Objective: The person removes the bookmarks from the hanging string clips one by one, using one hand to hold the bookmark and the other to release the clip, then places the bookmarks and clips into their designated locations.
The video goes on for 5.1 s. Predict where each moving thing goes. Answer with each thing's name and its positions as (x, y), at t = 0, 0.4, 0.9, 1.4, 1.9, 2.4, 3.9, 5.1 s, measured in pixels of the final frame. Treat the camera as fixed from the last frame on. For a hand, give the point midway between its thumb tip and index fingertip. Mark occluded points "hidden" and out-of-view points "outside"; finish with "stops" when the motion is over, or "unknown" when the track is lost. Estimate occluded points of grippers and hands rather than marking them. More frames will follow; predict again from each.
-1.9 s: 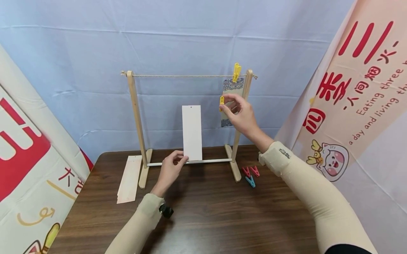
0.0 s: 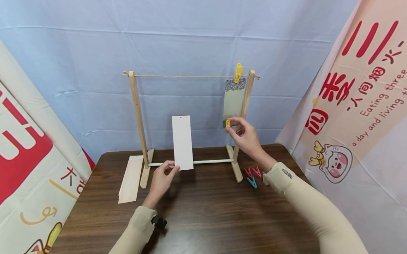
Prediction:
plain white bookmark: (182, 143) (181, 145) (178, 148) (175, 151) (170, 154) (166, 157) (150, 166) (131, 172)
yellow clip: (228, 124) (229, 130) (231, 135) (234, 140) (237, 145) (242, 151) (248, 160) (254, 166)
left hand: (184, 166) (182, 168) (180, 172) (176, 175) (171, 177) (165, 180) (150, 189) (131, 197)
right hand: (232, 125) (233, 130) (235, 135) (238, 141) (242, 146) (246, 151) (254, 159) (258, 165)

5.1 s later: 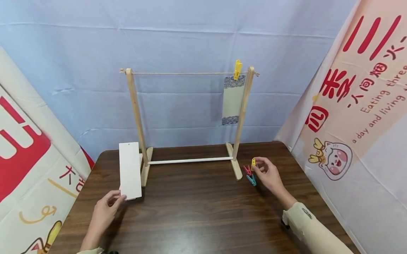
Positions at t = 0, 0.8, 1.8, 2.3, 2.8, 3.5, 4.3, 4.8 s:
plain white bookmark: (130, 170) (126, 171) (128, 175) (129, 177) (128, 180) stops
yellow clip: (253, 164) (255, 168) (259, 174) (260, 176) (260, 177) (260, 178) (261, 182) (261, 182)
left hand: (130, 195) (124, 192) (124, 192) (124, 193) (123, 196) (123, 197) (128, 192) (139, 186)
right hand: (258, 163) (260, 167) (265, 173) (265, 176) (266, 177) (265, 177) (265, 170) (258, 163)

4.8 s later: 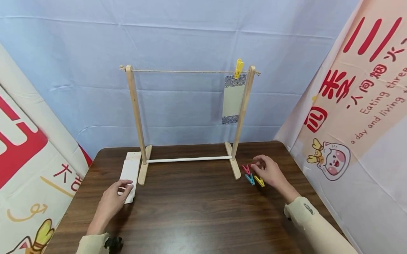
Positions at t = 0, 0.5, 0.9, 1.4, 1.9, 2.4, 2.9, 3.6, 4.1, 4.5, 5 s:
left hand: (137, 184) (153, 178) (162, 171) (170, 164) (177, 161) (184, 154) (193, 147) (204, 140) (213, 137) (219, 132) (225, 129)
right hand: (258, 162) (253, 154) (252, 147) (253, 137) (252, 124) (253, 110) (254, 101) (255, 85) (253, 76) (251, 70) (246, 66)

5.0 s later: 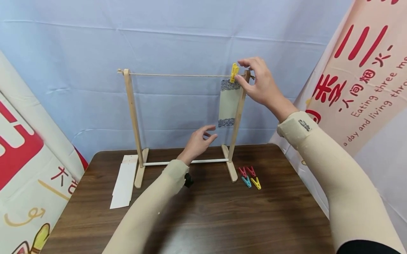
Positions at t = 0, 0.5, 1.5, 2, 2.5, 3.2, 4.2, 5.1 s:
bookmark with blue patterned ends: (228, 104) (228, 104) (230, 106) (230, 108) (228, 109) (228, 109) (226, 112) (221, 116)
left hand: (221, 131) (223, 128) (227, 132) (227, 134) (224, 134) (223, 134) (221, 136) (217, 140)

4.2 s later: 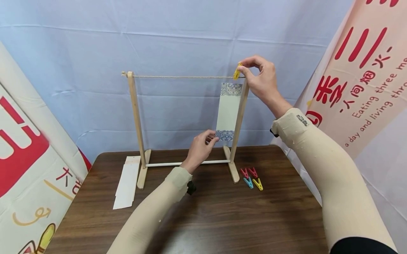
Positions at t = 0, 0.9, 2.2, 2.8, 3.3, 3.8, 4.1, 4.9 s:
bookmark with blue patterned ends: (228, 112) (223, 116) (213, 123) (207, 128) (203, 130) (198, 133) (195, 135) (187, 141)
yellow clip: (237, 72) (238, 72) (241, 76) (243, 81) (244, 87) (245, 95) (245, 99) (243, 114)
left hand: (223, 136) (219, 140) (211, 147) (205, 151) (201, 154) (198, 156) (195, 158) (188, 163)
right hand: (243, 66) (244, 68) (247, 74) (250, 79) (252, 86) (252, 94) (252, 98) (250, 113)

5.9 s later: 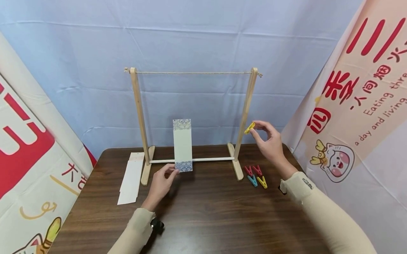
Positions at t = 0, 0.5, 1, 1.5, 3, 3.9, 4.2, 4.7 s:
bookmark with blue patterned ends: (183, 145) (178, 149) (172, 154) (165, 158) (141, 172) (127, 178) (127, 179) (129, 184)
yellow clip: (249, 128) (251, 136) (253, 143) (255, 151) (256, 170) (258, 179) (259, 183) (260, 184)
left hand: (183, 169) (178, 171) (171, 175) (163, 180) (138, 194) (123, 201) stops
right hand: (256, 128) (257, 135) (259, 141) (260, 149) (260, 169) (261, 178) (260, 183) (261, 185)

